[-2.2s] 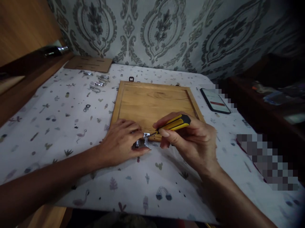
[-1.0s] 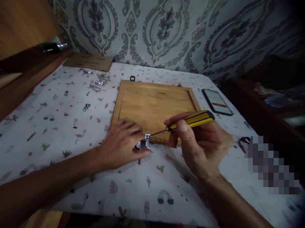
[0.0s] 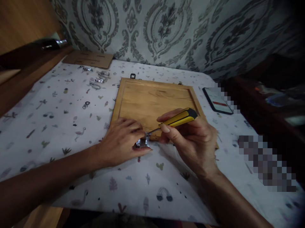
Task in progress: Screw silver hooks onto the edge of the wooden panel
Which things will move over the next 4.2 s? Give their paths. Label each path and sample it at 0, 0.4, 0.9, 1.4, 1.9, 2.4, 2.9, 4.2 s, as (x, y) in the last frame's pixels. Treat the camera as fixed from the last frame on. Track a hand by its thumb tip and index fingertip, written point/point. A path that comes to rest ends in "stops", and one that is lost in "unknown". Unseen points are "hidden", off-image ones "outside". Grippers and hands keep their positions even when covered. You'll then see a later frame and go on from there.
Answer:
yellow and black screwdriver: (175, 121) (174, 121) (197, 117) (183, 119) (175, 126) (179, 117) (177, 122) (176, 126)
right hand: (158, 125)/(162, 125) (159, 124)/(159, 121) (178, 116)/(176, 120) (166, 120)/(170, 127) (155, 129)/(165, 134) (170, 127)/(164, 122) (166, 130)/(164, 125) (166, 131)/(163, 122)

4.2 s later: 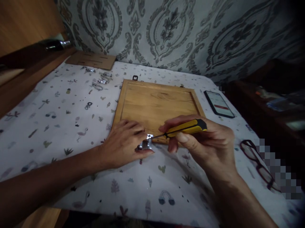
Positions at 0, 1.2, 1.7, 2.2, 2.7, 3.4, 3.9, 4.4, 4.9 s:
yellow and black screwdriver: (181, 129) (185, 126) (178, 125) (180, 126) (180, 127) (195, 122) (189, 124) (185, 125) (186, 125)
right hand: (171, 134)/(168, 125) (172, 125)/(172, 126) (171, 130)/(169, 130) (178, 132)/(167, 122) (176, 131)/(168, 124) (189, 120)/(187, 127) (177, 125)/(179, 130) (179, 130)/(173, 132) (182, 131)/(172, 121)

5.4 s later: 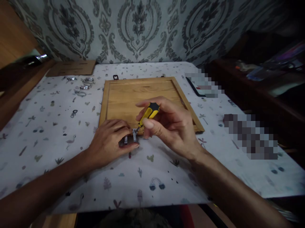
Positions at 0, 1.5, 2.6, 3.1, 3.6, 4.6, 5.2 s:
right hand: (139, 121)/(140, 116) (141, 114)/(145, 118) (134, 124)/(145, 121) (133, 125)/(145, 125) (138, 116)/(151, 123) (138, 118)/(137, 116) (141, 118)/(134, 109)

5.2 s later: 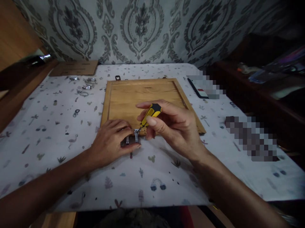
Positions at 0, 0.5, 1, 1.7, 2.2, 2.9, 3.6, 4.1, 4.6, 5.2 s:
yellow and black screwdriver: (149, 116) (149, 116) (150, 117) (151, 120) (150, 116) (146, 117) (142, 117) (139, 117) (143, 118) (165, 158)
right hand: (144, 119)/(137, 110) (143, 119)/(139, 116) (141, 119)/(140, 116) (145, 120)/(149, 118) (150, 113)/(152, 113) (138, 118)/(145, 112) (147, 116)/(144, 101) (144, 114)/(139, 104) (131, 123)/(136, 118) (146, 139)/(137, 132)

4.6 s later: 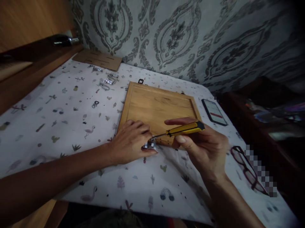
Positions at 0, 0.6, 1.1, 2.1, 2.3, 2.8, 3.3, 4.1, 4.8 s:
yellow and black screwdriver: (180, 130) (182, 171) (132, 169) (132, 169) (132, 169) (132, 169) (133, 168) (169, 113) (162, 120)
left hand: (155, 152)/(148, 141) (154, 150)/(148, 141) (154, 150)/(149, 141) (153, 150)/(147, 141) (153, 150)/(147, 141) (153, 150)/(147, 142) (119, 172)/(138, 177) (183, 116)/(176, 116) (170, 123)/(170, 121)
right hand: (171, 133)/(169, 128) (166, 148)/(157, 139) (158, 160)/(151, 154) (168, 152)/(153, 142) (168, 153)/(153, 142) (166, 151)/(154, 142) (167, 152)/(153, 142) (168, 151)/(153, 143) (168, 151)/(154, 144)

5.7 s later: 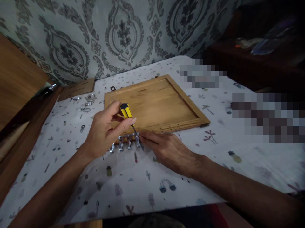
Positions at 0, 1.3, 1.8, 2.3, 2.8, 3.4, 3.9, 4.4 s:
yellow and black screwdriver: (128, 115) (128, 112) (126, 115) (127, 114) (114, 114) (115, 115) (126, 121) (118, 122)
left hand: (135, 118)/(126, 121) (135, 116)/(134, 104) (140, 103)/(135, 119) (148, 92)/(132, 124) (135, 87)/(121, 124) (137, 93)/(123, 126) (125, 87)/(125, 127) (126, 90)/(119, 128)

